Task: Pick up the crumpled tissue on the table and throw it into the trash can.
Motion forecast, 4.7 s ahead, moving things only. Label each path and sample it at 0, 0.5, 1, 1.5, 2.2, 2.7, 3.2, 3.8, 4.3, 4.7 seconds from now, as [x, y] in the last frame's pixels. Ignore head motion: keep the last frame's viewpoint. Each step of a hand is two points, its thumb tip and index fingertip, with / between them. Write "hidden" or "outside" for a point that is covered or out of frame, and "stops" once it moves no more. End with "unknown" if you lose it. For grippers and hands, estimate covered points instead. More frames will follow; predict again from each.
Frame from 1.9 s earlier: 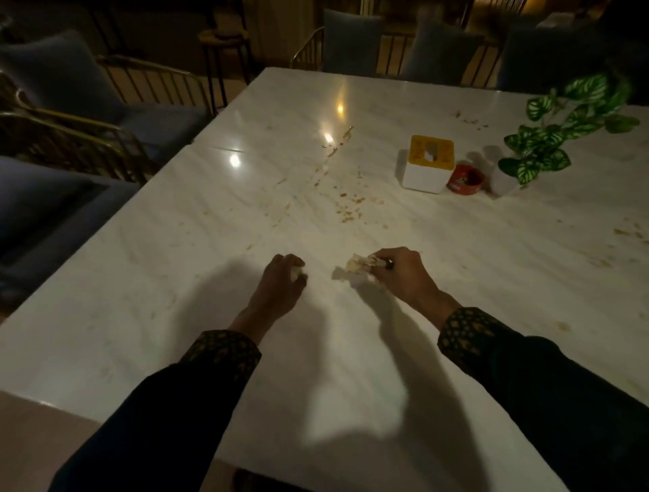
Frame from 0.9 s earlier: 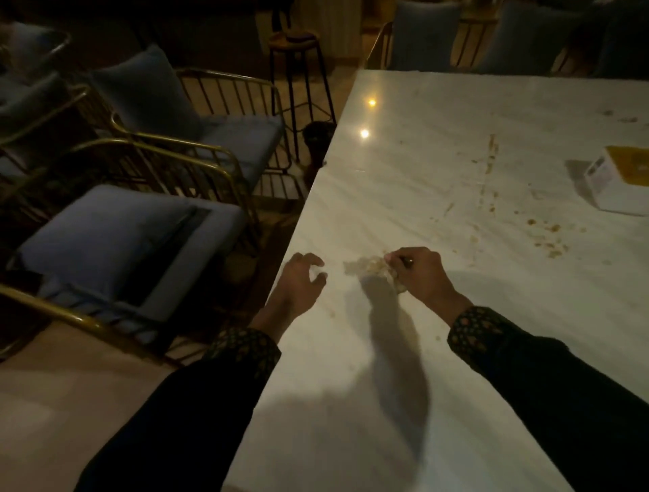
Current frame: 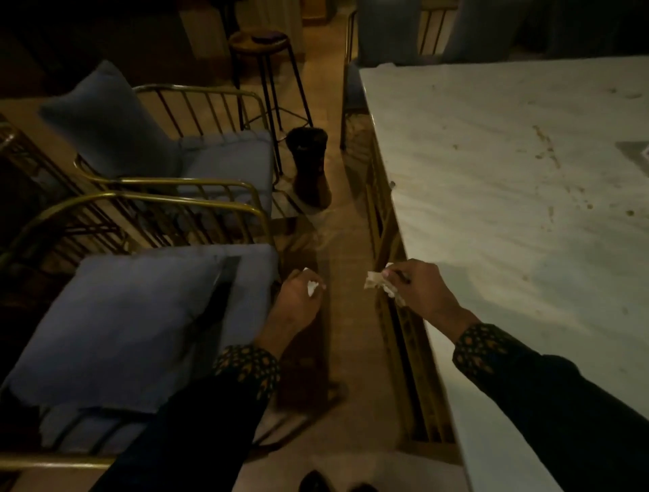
small crumpled white tissue: [312, 287] [290, 194] [295, 115] [294, 81] [298, 117] hidden hidden hidden hidden hidden
crumpled stained tissue: [382, 282] [339, 190] [326, 107] [315, 79] [314, 115] hidden hidden hidden hidden hidden
left hand: [319, 284]/[320, 284] [295, 193]/[294, 193] [299, 112]/[298, 111] [296, 78]/[295, 79] [300, 114]/[298, 118] [300, 124]/[297, 124] [330, 63]/[330, 62] [416, 5]/[421, 2] outside outside
right hand: [386, 271]/[385, 274] [341, 181]/[340, 185] [327, 100]/[327, 105] [318, 75]/[321, 79] [317, 113]/[317, 113] [314, 123]/[313, 121] [343, 58]/[346, 59] [438, 11]/[445, 12] outside outside

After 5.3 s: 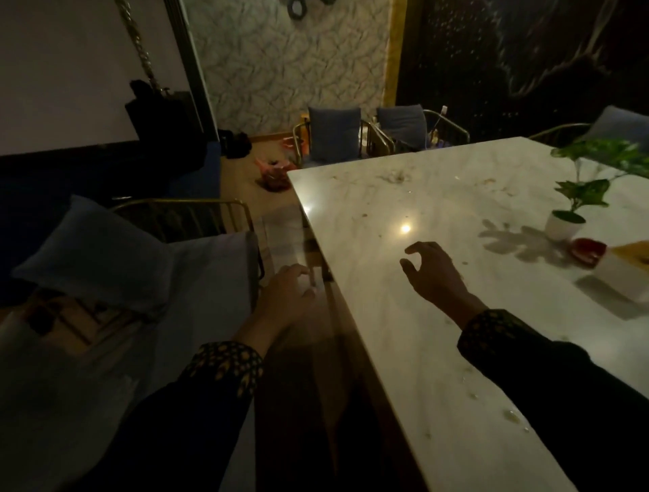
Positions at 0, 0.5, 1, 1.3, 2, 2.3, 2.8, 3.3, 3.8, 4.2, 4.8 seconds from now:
large crumpled tissue: [396, 178] [396, 178] [396, 178] [396, 178] [396, 178] [399, 177] [396, 175] [385, 200] [373, 289] [378, 475] outside
left hand: [313, 289]/[308, 273] [311, 214]/[309, 205] [317, 180]/[318, 174] [329, 170]/[331, 165] [389, 169]/[397, 163] [395, 180]/[402, 178] [392, 173]/[394, 176] [395, 194]/[382, 197] [370, 294]/[370, 296] [370, 479]/[372, 481] outside
right hand: [403, 261]/[408, 253] [363, 205]/[368, 199] [354, 179]/[362, 174] [365, 174]/[374, 171] [386, 177]/[397, 175] [387, 179]/[398, 179] [380, 188]/[390, 188] [368, 219]/[381, 220] [323, 329]/[331, 348] [308, 490]/outside outside

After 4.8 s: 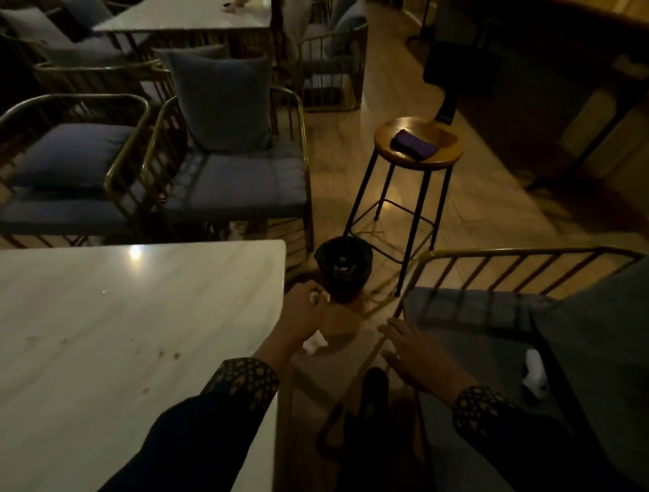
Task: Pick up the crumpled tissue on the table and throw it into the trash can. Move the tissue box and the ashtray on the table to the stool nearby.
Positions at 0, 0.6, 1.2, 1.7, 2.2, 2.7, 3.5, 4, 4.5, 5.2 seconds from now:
large crumpled tissue: [315, 299] [339, 223] [354, 263] [353, 268] stops
left hand: [323, 294]/[325, 296] [344, 210]/[344, 214] [356, 246]/[353, 245] [355, 226]/[345, 226] [376, 178]/[369, 178] [334, 175]/[326, 179] [164, 433]/[143, 441] outside unknown
right hand: [382, 348]/[379, 323] [390, 227]/[389, 224] [380, 237]/[379, 233] [377, 224]/[377, 221] [397, 173]/[398, 171] [365, 177]/[363, 176] [194, 365]/[181, 366] outside outside outside

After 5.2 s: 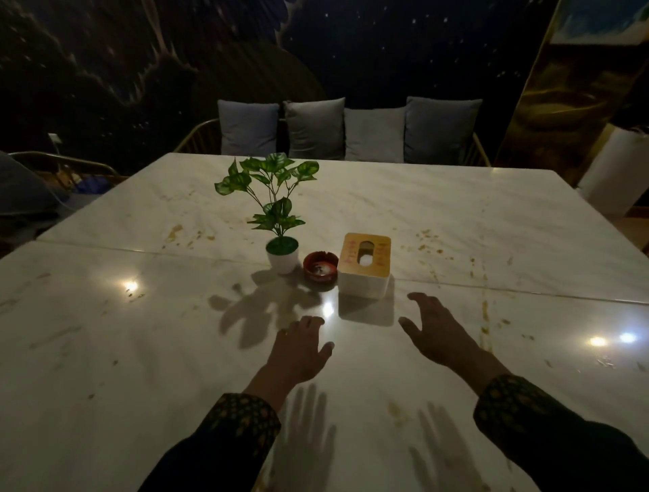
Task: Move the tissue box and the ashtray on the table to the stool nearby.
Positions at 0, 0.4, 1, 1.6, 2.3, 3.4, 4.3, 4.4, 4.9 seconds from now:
white tissue box with yellow lid: [364, 264] [364, 264] [369, 268] [398, 289] [490, 378] hidden hidden hidden hidden
red ashtray: [321, 267] [321, 267] [321, 267] [328, 264] [401, 342] hidden hidden hidden hidden
left hand: [332, 339]/[322, 317] [319, 329]/[311, 313] [321, 300]/[300, 277] [343, 278]/[313, 246] [411, 381]/[396, 312] unknown
right hand: [399, 316]/[410, 293] [374, 280]/[395, 261] [372, 266]/[393, 249] [406, 289]/[428, 267] [504, 385]/[549, 362] unknown

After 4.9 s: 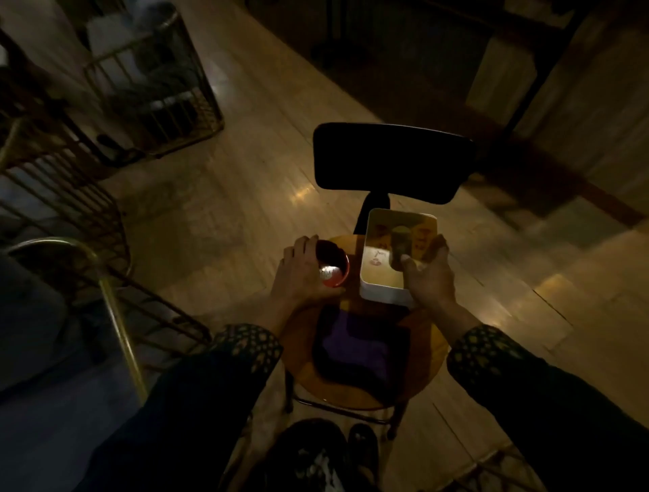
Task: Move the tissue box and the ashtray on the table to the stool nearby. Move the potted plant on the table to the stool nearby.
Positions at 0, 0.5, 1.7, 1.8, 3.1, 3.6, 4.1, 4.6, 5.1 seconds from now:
red ashtray: [330, 264] [345, 249] [338, 260] stops
left hand: [345, 292]/[314, 236] [364, 275]/[338, 233] outside outside unknown
right hand: [406, 255]/[439, 237] [407, 254]/[440, 235] outside outside unknown

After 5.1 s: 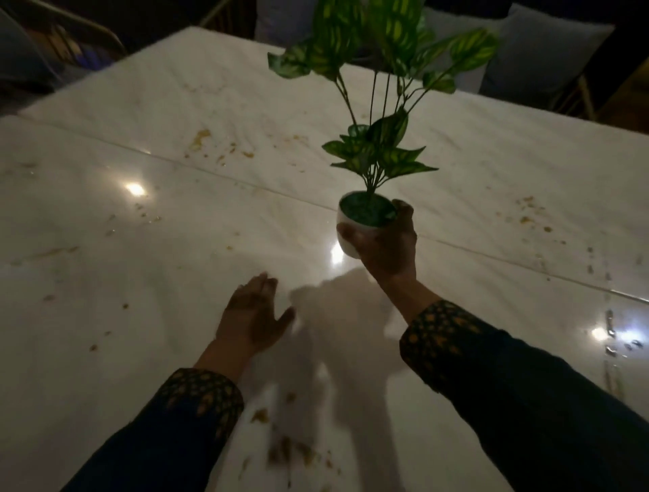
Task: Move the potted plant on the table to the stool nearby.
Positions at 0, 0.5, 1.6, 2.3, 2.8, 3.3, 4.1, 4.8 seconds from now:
green plant in white pot: [375, 162] outside hidden hidden hidden hidden hidden hidden
left hand: [297, 303]/[272, 276] [455, 344]/[423, 289] unknown
right hand: [339, 226]/[389, 201] [574, 344]/outside unknown

